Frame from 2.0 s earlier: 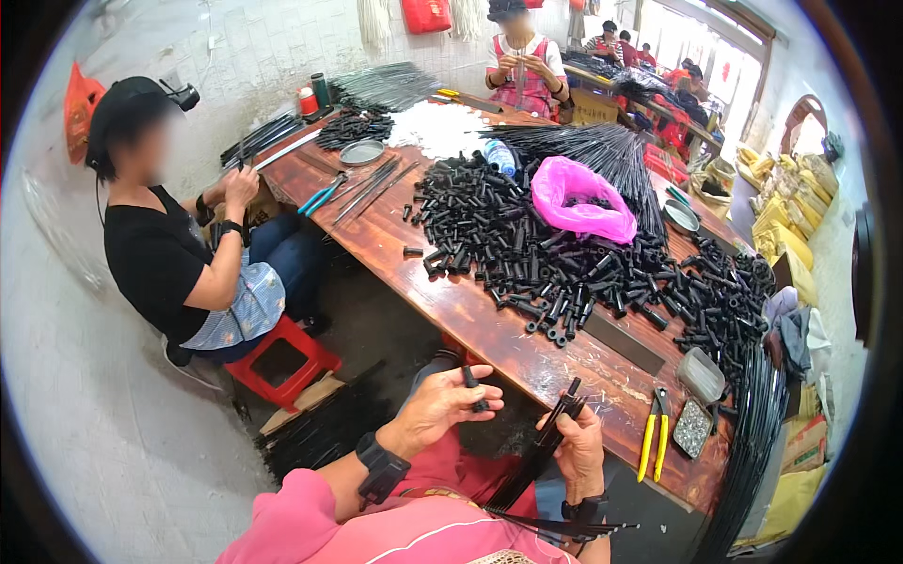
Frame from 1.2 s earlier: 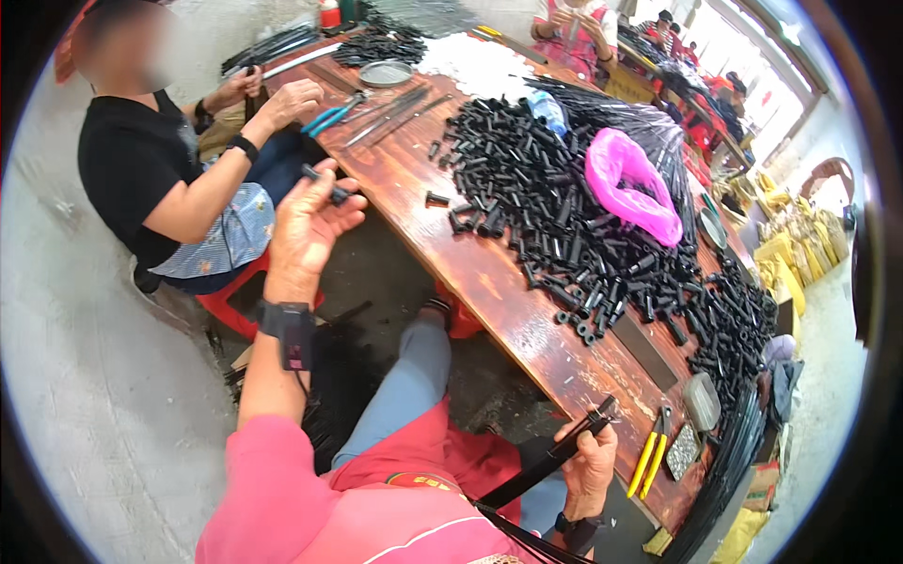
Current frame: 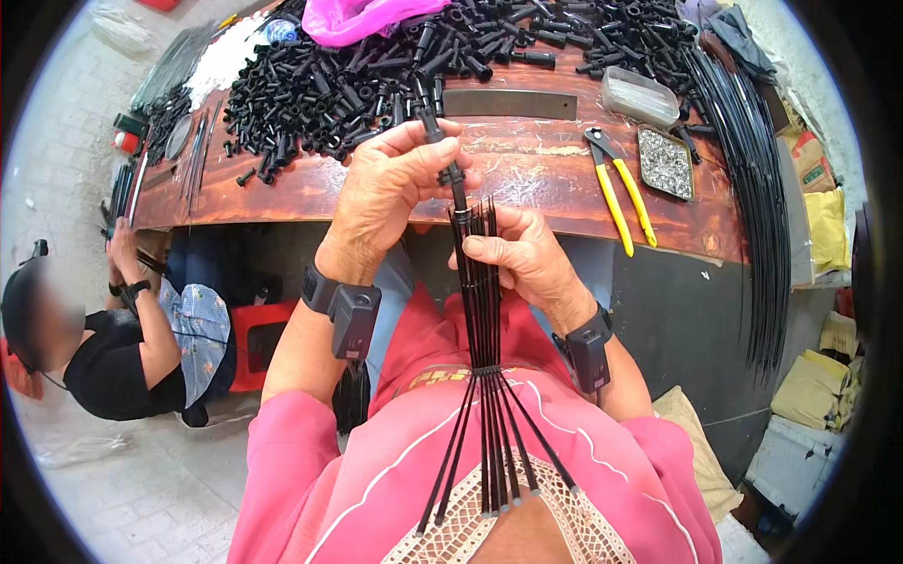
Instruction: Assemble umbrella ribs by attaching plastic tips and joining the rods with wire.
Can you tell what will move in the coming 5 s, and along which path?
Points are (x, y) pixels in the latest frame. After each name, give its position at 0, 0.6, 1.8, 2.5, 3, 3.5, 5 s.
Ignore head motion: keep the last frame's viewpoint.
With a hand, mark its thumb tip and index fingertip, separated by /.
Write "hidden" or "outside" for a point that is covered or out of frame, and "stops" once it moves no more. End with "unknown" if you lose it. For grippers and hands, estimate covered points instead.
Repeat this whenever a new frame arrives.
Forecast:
black plastic runner sleeve: (443, 152) (448, 162) (455, 157) (451, 176) (455, 183) (459, 184) (440, 193)
left hand: (445, 141)/(458, 131) (458, 155)/(461, 140) (467, 154)/(464, 136) (450, 163)/(463, 140) (459, 169)/(469, 132) (456, 224)/(471, 153) (436, 229)/(433, 142)

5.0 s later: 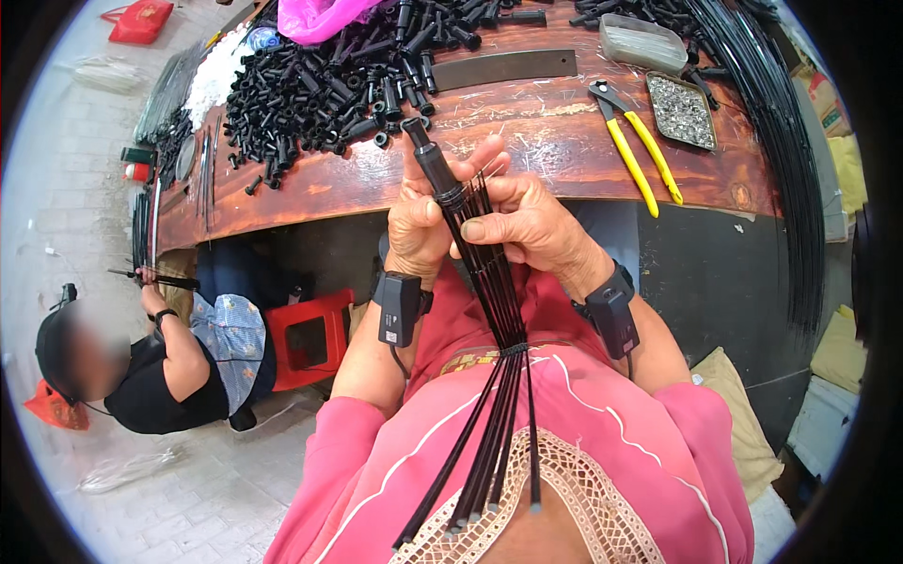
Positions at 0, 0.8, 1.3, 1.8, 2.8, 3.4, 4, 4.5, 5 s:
bundle of black umbrella ribs: (494, 289) (493, 254) (450, 241) (451, 250) (442, 275) (417, 277) (386, 286) stops
black plastic runner sleeve: (439, 173) (454, 153) (418, 125) (407, 147) (384, 166) (363, 178) (315, 194) (317, 203) (308, 197)
left hand: (439, 212)/(423, 122) (378, 482)/(469, 251) (422, 156)/(405, 142) (428, 168)/(417, 156) (379, 191)/(388, 179) (352, 202)/(376, 183) (319, 214)/(330, 206) (314, 223)/(335, 200) (316, 214)/(332, 206)
right hand: (468, 227)/(447, 208) (475, 207)/(461, 187) (439, 179)/(428, 157) (431, 201)/(421, 187) (424, 223)/(443, 240) (399, 227)/(423, 245) (353, 239)/(382, 257) (346, 241)/(378, 253) (354, 238)/(381, 251)

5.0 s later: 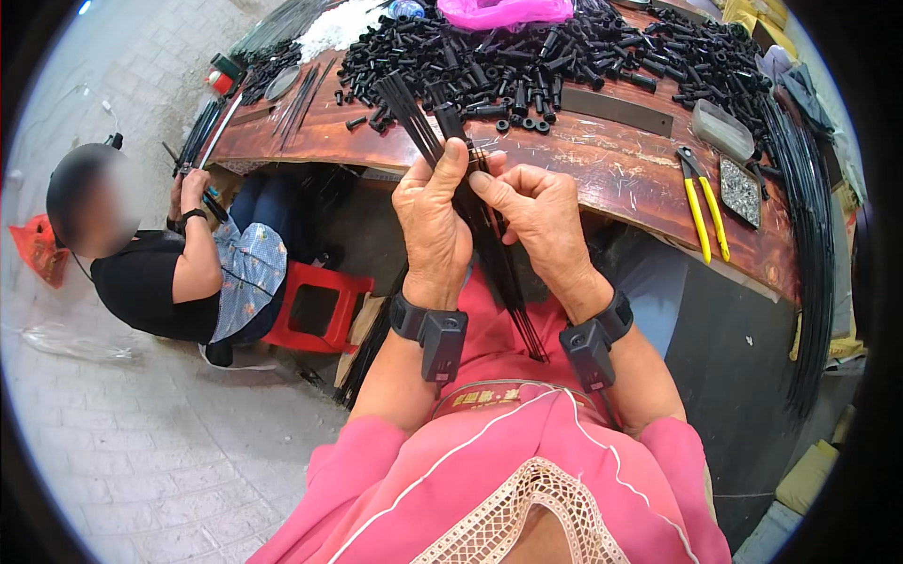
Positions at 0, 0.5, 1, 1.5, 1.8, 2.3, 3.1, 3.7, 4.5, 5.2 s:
bundle of black umbrella ribs: (484, 237) (489, 240) (490, 247) (502, 244) (504, 233) (509, 224) (506, 213) (508, 213) (520, 210) (531, 192)
black plastic runner sleeve: (451, 127) (462, 134) (467, 141) (482, 135) (487, 139) (502, 142) (493, 142) (497, 140) (514, 141) (521, 135)
left hand: (456, 142)/(467, 145) (446, 143)/(476, 140) (443, 149)/(487, 141) (451, 146)/(499, 142) (458, 146)/(502, 141) (478, 143)/(525, 148) (475, 150)/(512, 133) (478, 151)/(530, 153) (500, 147)/(537, 137) (495, 137)/(540, 177)
right hand: (476, 180)/(489, 205) (485, 181)/(494, 200) (488, 188)/(500, 201) (498, 188)/(518, 210) (503, 181)/(513, 195) (521, 182)/(532, 142) (520, 184)/(530, 168) (535, 174)/(519, 187) (544, 184)/(549, 175) (697, 208)/(718, 212)

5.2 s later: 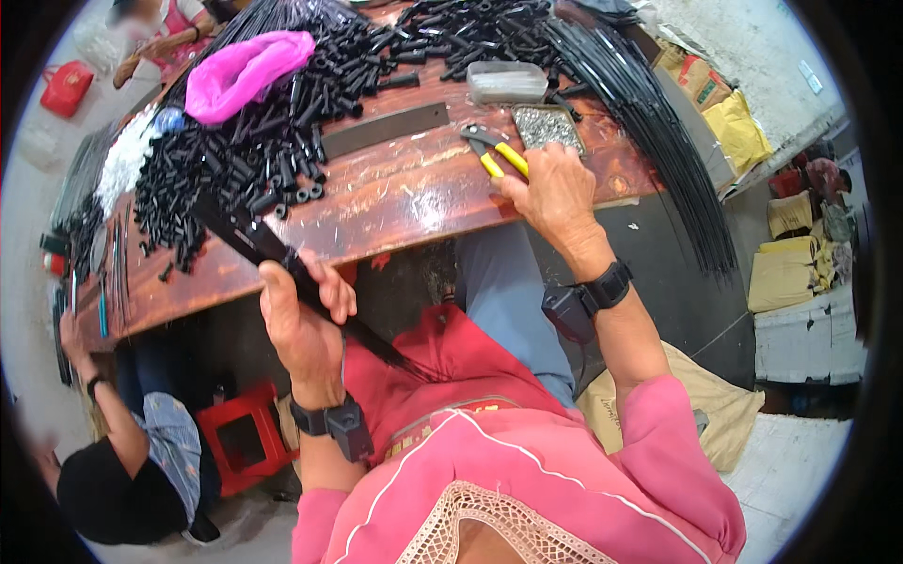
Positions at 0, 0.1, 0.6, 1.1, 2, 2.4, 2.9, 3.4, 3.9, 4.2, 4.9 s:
bundle of black umbrella ribs: (313, 296) (293, 295) (313, 251) (314, 272) (337, 321) (339, 322) (334, 321) (326, 313) (315, 307) (315, 304) (318, 297)
black plastic runner sleeve: (275, 248) (256, 257) (313, 213) (289, 241) (299, 267) (323, 278) (312, 274) (305, 262) (296, 263) (289, 252) (282, 249)
yellow-handled end-cutting pliers: (502, 158) (502, 158) (507, 167) (496, 236) (398, 261) (451, 304) (445, 312) (435, 297) (431, 282) (409, 267) (383, 234)
left hand: (252, 270)/(315, 272) (246, 281)/(308, 287) (304, 235)/(344, 245) (249, 269)/(323, 232) (248, 298)/(351, 245) (388, 311)/(380, 273) (399, 313)/(380, 273) (381, 297)/(364, 251) (370, 303)/(361, 264) (231, 290)/(352, 236) (234, 277)/(343, 236)
right hand: (498, 180)/(522, 168) (489, 185)/(517, 171) (516, 182)/(532, 167) (494, 226)/(457, 223) (427, 242)/(406, 209) (505, 360)/(461, 342) (495, 368)/(479, 352) (479, 356)/(472, 339) (484, 350)/(459, 315) (434, 275)/(426, 245) (435, 215)/(423, 200)

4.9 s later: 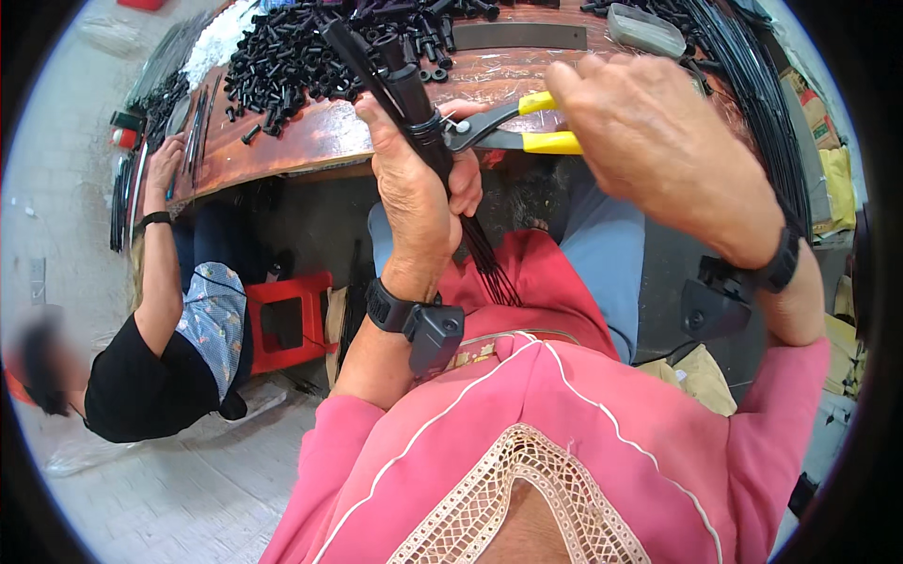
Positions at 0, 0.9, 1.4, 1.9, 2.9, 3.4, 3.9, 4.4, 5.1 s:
bundle of black umbrella ribs: (437, 162) (421, 169) (410, 172) (406, 174) (438, 172) (433, 175) (435, 174) (445, 170) (439, 157)
black plastic runner sleeve: (413, 103) (385, 102) (372, 106) (371, 117) (444, 136) (437, 136) (435, 133) (430, 120) (419, 105)
yellow-handled end-cutting pliers: (525, 123) (494, 122) (476, 141) (487, 139) (563, 203) (561, 194) (552, 184) (547, 153) (517, 147)
left hand: (353, 114)/(479, 113) (365, 118)/(433, 84) (371, 123)/(419, 93) (360, 140)/(411, 95) (500, 181)/(498, 135) (485, 178)/(493, 137) (499, 176)/(495, 126) (370, 128)/(487, 113) (359, 118)/(471, 103)
right hand: (583, 122)/(578, 102) (559, 146)/(524, 75) (526, 161)/(519, 105) (536, 141)/(523, 107) (602, 277)/(569, 254) (588, 256)/(568, 210) (606, 239)/(601, 198) (578, 199)/(553, 154) (551, 158)/(549, 109)

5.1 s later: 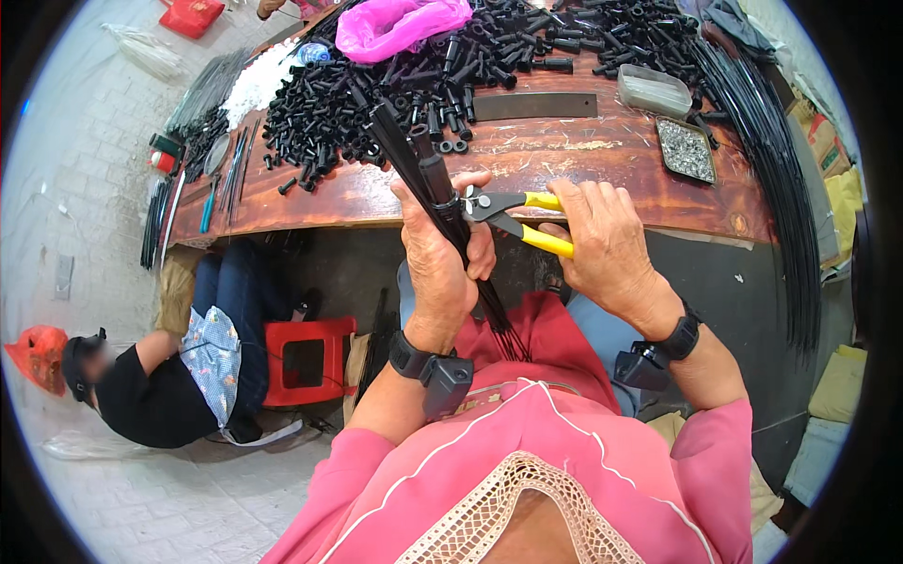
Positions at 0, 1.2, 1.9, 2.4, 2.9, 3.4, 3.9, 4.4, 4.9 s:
bundle of black umbrella ribs: (454, 230) (451, 212) (503, 194) (450, 184) (455, 175) (432, 240) stops
black plastic runner sleeve: (437, 182) (427, 166) (501, 152) (449, 151) (427, 165) (402, 182) (405, 198) (407, 199) (409, 191)
yellow-handled end-cutting pliers: (528, 219) (662, 124) (701, 138) (696, 115) (737, 113) (545, 144) (550, 161) (546, 138) (519, 153)
left hand: (384, 193)/(485, 179) (398, 170)/(478, 163) (446, 169)/(515, 169) (405, 170)/(487, 166) (480, 191)/(440, 166) (410, 205)/(449, 168) (475, 232)/(452, 179) (357, 217)/(443, 169) (345, 208)/(426, 162)
right hand: (559, 228)/(557, 182) (686, 150)/(684, 137) (703, 156)/(691, 133) (705, 142)/(694, 122) (711, 134)/(710, 116) (487, 188)/(488, 160) (491, 211)/(484, 180) (462, 203)/(468, 169) (441, 205)/(449, 177)

